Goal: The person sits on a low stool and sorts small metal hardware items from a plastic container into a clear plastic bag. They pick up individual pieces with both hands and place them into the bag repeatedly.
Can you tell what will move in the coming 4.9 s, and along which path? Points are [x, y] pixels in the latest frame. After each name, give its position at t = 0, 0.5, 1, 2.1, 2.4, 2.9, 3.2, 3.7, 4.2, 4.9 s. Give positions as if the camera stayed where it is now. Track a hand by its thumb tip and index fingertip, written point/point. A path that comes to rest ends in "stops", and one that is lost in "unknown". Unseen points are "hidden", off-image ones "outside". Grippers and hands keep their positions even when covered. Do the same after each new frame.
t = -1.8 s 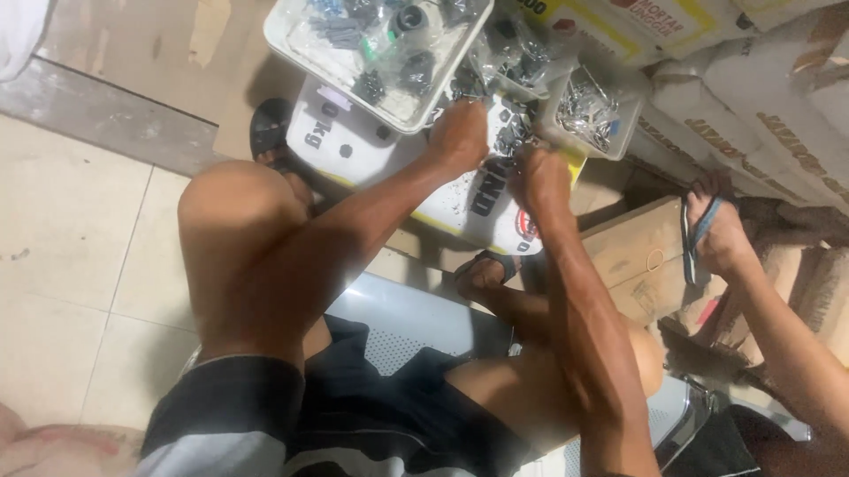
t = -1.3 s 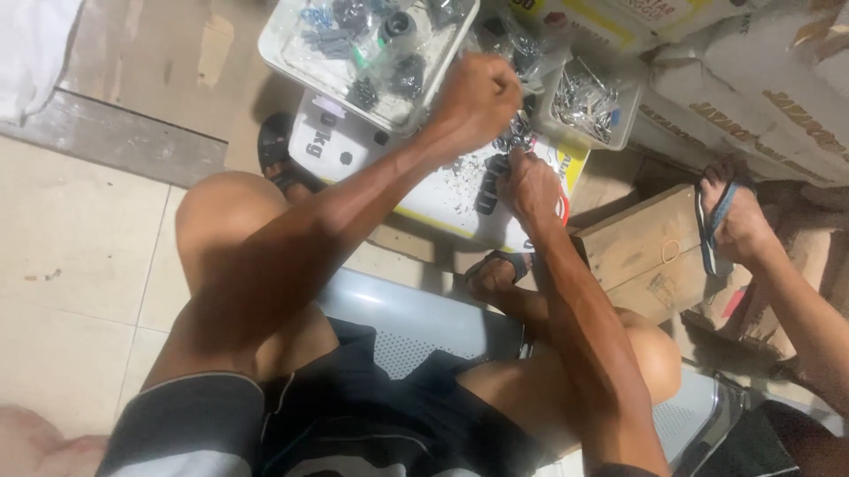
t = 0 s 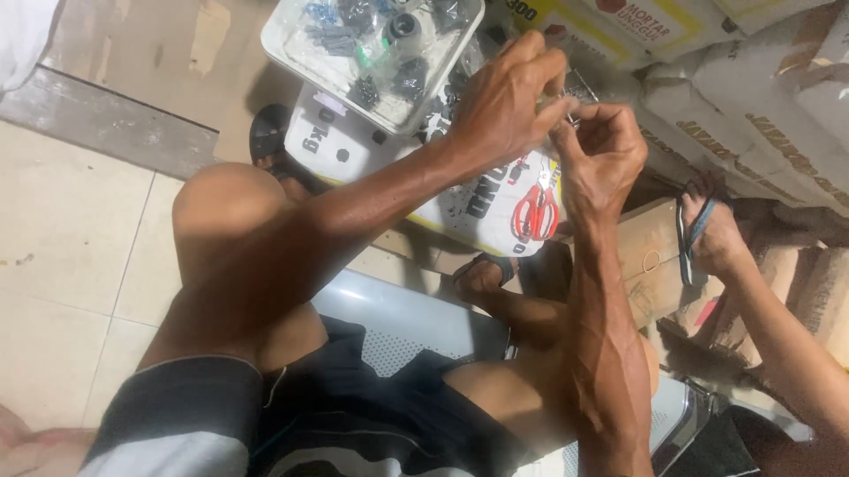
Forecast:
silver screw with washer: [568, 117] [533, 134] hidden hidden hidden hidden hidden hidden hidden hidden
silver screw with washer: hidden hidden hidden [603, 96] [591, 88] [560, 99] [550, 101] [524, 134] hidden hidden
left hand: [565, 97]/[548, 96] [488, 85]/[498, 100] [517, 65]/[521, 83] [559, 99]/[562, 93] [544, 76]/[553, 93] [530, 82]/[537, 102] [535, 75]/[538, 87] [487, 104]/[492, 121] [507, 16]/[519, 46] [496, 77]/[517, 87]
right hand: [561, 117]/[575, 116] [523, 135]/[539, 130] [470, 138]/[487, 129] [607, 113]/[607, 104] [593, 93]/[599, 80] [550, 104]/[558, 89] [543, 97]/[549, 94] [520, 139]/[527, 133] [474, 131]/[479, 140] [505, 113]/[494, 113]

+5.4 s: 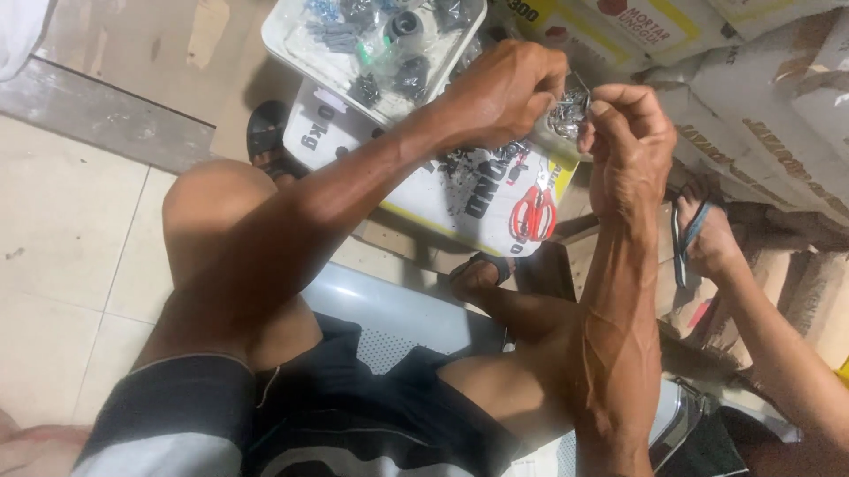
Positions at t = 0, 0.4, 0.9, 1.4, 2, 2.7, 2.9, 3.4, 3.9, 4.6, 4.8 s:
silver screw with washer: [586, 95] [560, 122] [551, 112] [519, 134] hidden hidden hidden hidden hidden hidden hidden
silver screw with washer: hidden hidden hidden hidden hidden hidden hidden [565, 92] [561, 103] [522, 143] hidden
left hand: [537, 95]/[544, 109] [511, 114]/[525, 124] [548, 96]/[539, 89] [515, 117]/[508, 119] [508, 18]/[523, 33] [526, 58]/[532, 72] [526, 72]/[524, 94] [523, 88]/[540, 105] [552, 84]/[546, 81] [493, 92]/[502, 95] [479, 107]/[478, 126]
right hand: [592, 104]/[600, 96] [568, 128]/[569, 119] [552, 108]/[558, 115] [524, 153]/[520, 155] [471, 127]/[484, 116] [484, 104]/[491, 83] [531, 100]/[524, 91] [572, 100]/[571, 93] [569, 105]/[573, 99] [539, 147]/[542, 154] [529, 133]/[508, 131]

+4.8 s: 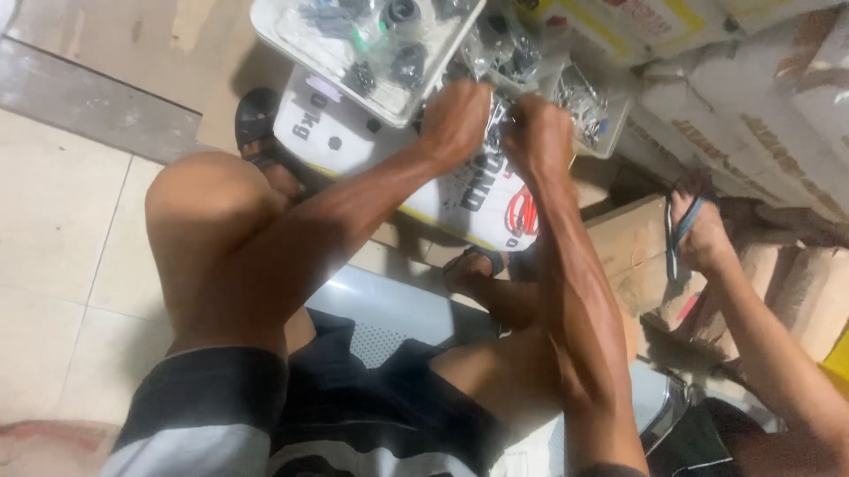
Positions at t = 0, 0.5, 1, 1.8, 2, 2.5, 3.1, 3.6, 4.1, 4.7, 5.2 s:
silver screw with washer: hidden hidden hidden [581, 87] [570, 101] [547, 104] [552, 124] hidden hidden hidden hidden
left hand: [480, 98]/[479, 118] [551, 59]/[556, 80] [552, 84]/[552, 101] [528, 87]/[541, 107] [571, 129]/[532, 104] [538, 101]/[540, 102] [488, 85]/[497, 103] [543, 27]/[551, 37] [560, 62]/[564, 75] [562, 78]/[563, 90] [559, 83]/[554, 99]
right hand: [531, 126]/[509, 124] [512, 142]/[506, 153] [505, 139]/[504, 151] [587, 92]/[585, 94] [578, 108]/[577, 100] [557, 106]/[560, 107] [554, 127]/[570, 127] [501, 116]/[508, 125] [517, 128]/[510, 129] [509, 92]/[519, 95] [486, 88]/[488, 94]

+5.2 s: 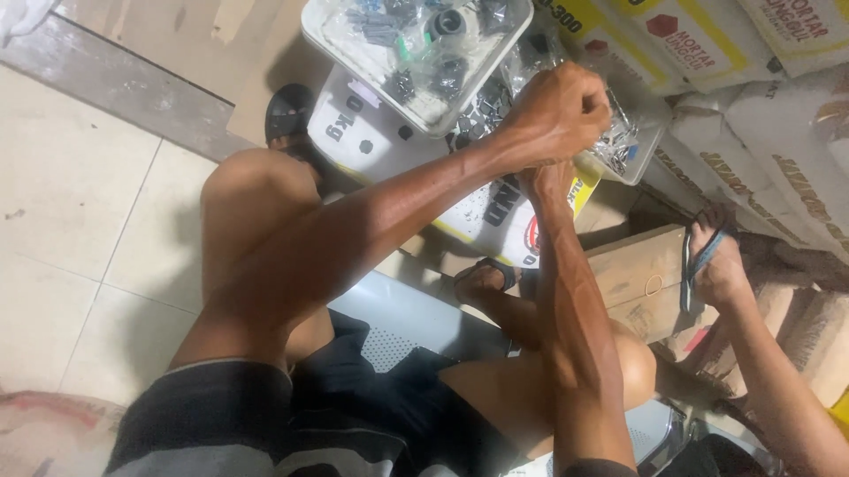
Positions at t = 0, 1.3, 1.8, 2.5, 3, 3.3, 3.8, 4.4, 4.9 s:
silver screw with washer: hidden [644, 146] [617, 132] [602, 143] [571, 176] [562, 170] hidden hidden hidden
left hand: [597, 113]/[592, 128] [609, 135]/[606, 148] [573, 116]/[579, 133] [586, 126]/[582, 126] [541, 128]/[545, 149] [509, 119]/[504, 130] [596, 74]/[594, 72] [609, 108]/[605, 114] [589, 110]/[582, 142]
right hand: [522, 109]/[523, 116] [649, 154]/[651, 152] [624, 136]/[622, 133] [605, 147]/[616, 143] [576, 192]/[584, 191] [569, 178]/[563, 172] [513, 144]/[525, 154] [544, 141]/[538, 138] [647, 125]/[657, 114]

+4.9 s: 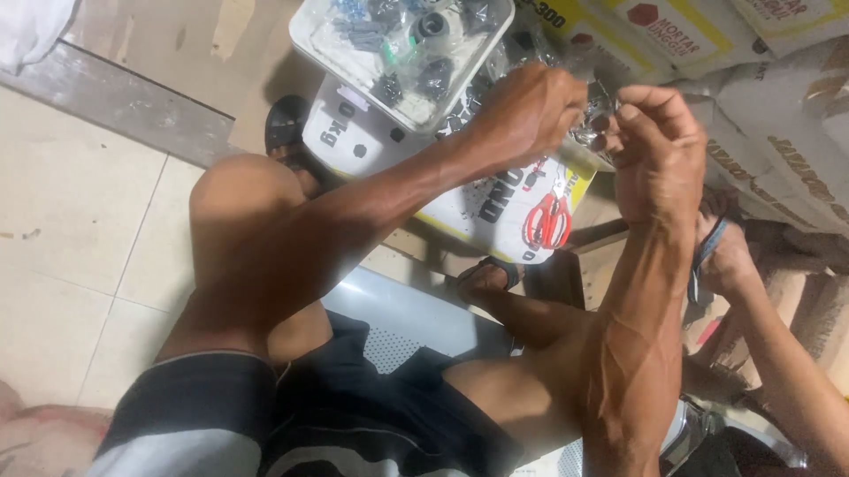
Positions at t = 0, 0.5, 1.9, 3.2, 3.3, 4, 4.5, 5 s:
silver screw with washer: [613, 103] [562, 140] [543, 157] hidden hidden hidden hidden hidden
silver screw with washer: hidden hidden hidden hidden [587, 153] [579, 137] [598, 136] [584, 163]
left hand: [567, 99]/[562, 131] [528, 112]/[531, 146] [518, 113]/[524, 132] [552, 115]/[565, 120] [565, 132]/[573, 135] [570, 126]/[555, 137] [592, 117]/[579, 117] [524, 128]/[526, 140]
right hand: [620, 108]/[629, 97] [559, 149]/[568, 140] [557, 171]/[551, 165] [569, 156]/[564, 150] [595, 161]/[595, 155] [583, 144]/[592, 136] [595, 135]/[605, 134] [580, 166]/[584, 164]

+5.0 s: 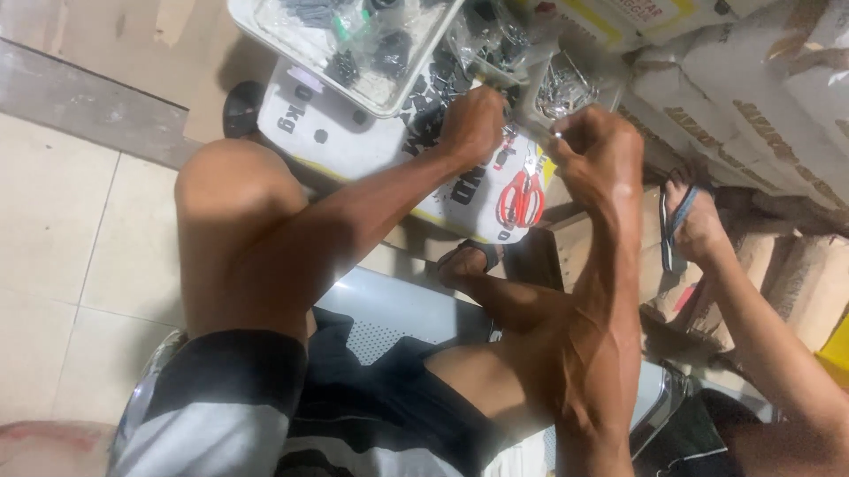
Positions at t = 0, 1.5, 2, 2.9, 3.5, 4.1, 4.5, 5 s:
left hand: [494, 103]/[498, 116] [554, 57]/[554, 79] [536, 95]/[540, 90] [543, 103]/[538, 116] [548, 84]/[550, 96] [489, 72]/[493, 86] [519, 92]/[522, 113] [518, 119]/[513, 112]
right hand: [552, 139]/[555, 136] [498, 114]/[501, 129] [531, 118]/[528, 109] [574, 107]/[566, 101] [557, 100]/[566, 99] [497, 119]/[489, 128] [520, 121]/[513, 139] [529, 135]/[518, 128]

